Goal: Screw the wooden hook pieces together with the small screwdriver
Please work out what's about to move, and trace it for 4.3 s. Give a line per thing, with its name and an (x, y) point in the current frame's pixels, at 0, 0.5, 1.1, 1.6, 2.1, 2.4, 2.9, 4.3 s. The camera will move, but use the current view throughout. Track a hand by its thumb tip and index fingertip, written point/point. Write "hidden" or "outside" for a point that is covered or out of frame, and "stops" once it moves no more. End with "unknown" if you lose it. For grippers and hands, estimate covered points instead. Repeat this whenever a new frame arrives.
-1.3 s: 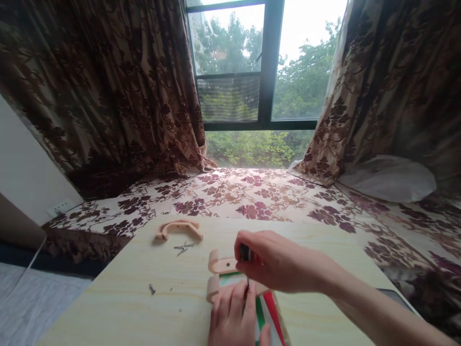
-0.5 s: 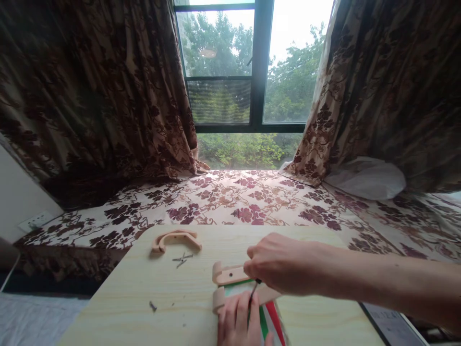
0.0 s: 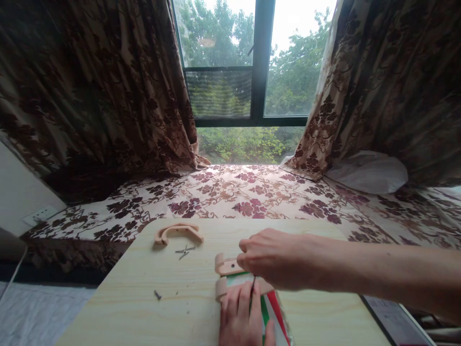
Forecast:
left hand: (260, 312)/(258, 287) (264, 319)/(259, 286) (267, 320)/(259, 287) (263, 318)/(260, 286) (259, 310)/(257, 287) (259, 311)/(257, 287) (264, 314)/(257, 287) (264, 317)/(258, 288)
right hand: (260, 269)/(254, 273) (261, 262)/(259, 268) (264, 266)/(264, 275) (262, 267)/(261, 275) (262, 272)/(260, 277) (264, 268)/(261, 278) (264, 266)/(262, 273) (257, 269)/(258, 279)

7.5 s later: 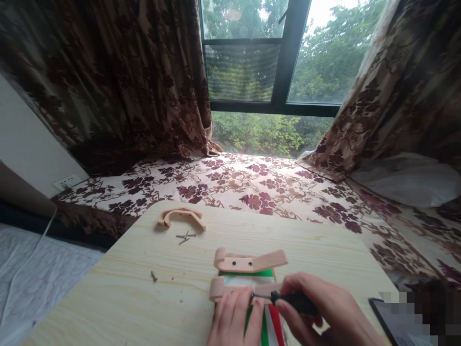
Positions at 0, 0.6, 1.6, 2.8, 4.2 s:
small black-handled screwdriver: (281, 298) (258, 276) (259, 272) (245, 274) (253, 279)
right hand: (280, 303)/(287, 310) (261, 281)/(260, 288) (258, 278)/(265, 283) (254, 279)/(256, 283) (257, 280)/(266, 288)

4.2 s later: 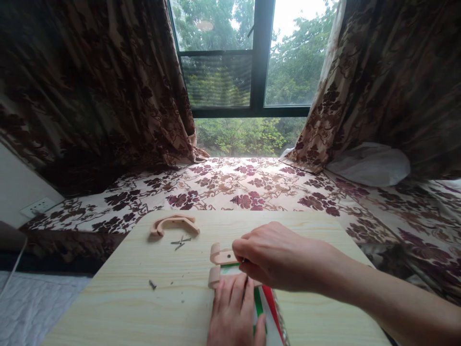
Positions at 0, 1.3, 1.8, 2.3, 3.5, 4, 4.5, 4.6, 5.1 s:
small black-handled screwdriver: (243, 261) (243, 261) (246, 261) (244, 260) (270, 262) (270, 265) (263, 259) (265, 258) (260, 259)
right hand: (247, 261)/(254, 266) (251, 260)/(255, 265) (253, 261)/(254, 262) (251, 259)/(254, 260) (273, 258)/(274, 266) (271, 264)/(276, 271) (261, 258)/(265, 263) (261, 259)/(266, 264) (254, 261)/(256, 265)

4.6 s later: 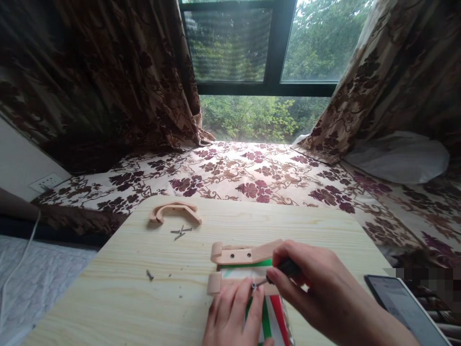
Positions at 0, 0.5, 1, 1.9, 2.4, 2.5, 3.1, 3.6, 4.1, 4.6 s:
small black-handled screwdriver: (279, 272) (273, 274) (255, 275) (255, 277) (258, 278) (259, 274) (256, 275) (260, 277) (258, 283) (260, 280)
left hand: (267, 331)/(259, 292) (265, 329)/(257, 293) (263, 327)/(258, 292) (264, 327)/(257, 291) (265, 329)/(255, 290) (268, 330)/(257, 291) (261, 324)/(258, 291) (257, 318)/(257, 286) (264, 326)/(260, 290) (264, 327)/(260, 291)
right hand: (274, 274)/(280, 281) (266, 276)/(268, 281) (253, 285)/(258, 286) (262, 282)/(260, 292) (271, 287)/(267, 294) (272, 285)/(263, 292) (270, 282)/(265, 285) (279, 283)/(264, 292) (268, 282)/(268, 293) (268, 276)/(271, 281)

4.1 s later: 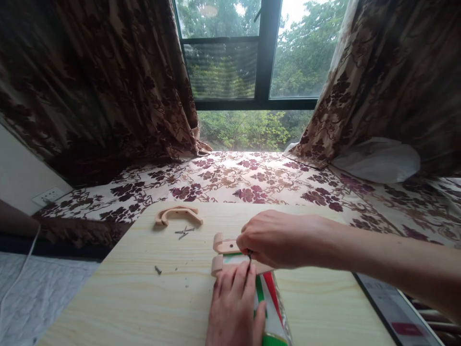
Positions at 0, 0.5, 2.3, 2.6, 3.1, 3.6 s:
small black-handled screwdriver: (250, 254) (252, 253) (274, 246) (291, 252) (285, 258) (283, 254)
right hand: (257, 251)/(258, 260) (258, 249)/(261, 254) (278, 244)/(272, 244) (287, 262)/(285, 253) (280, 271)/(277, 259) (279, 267)/(275, 255)

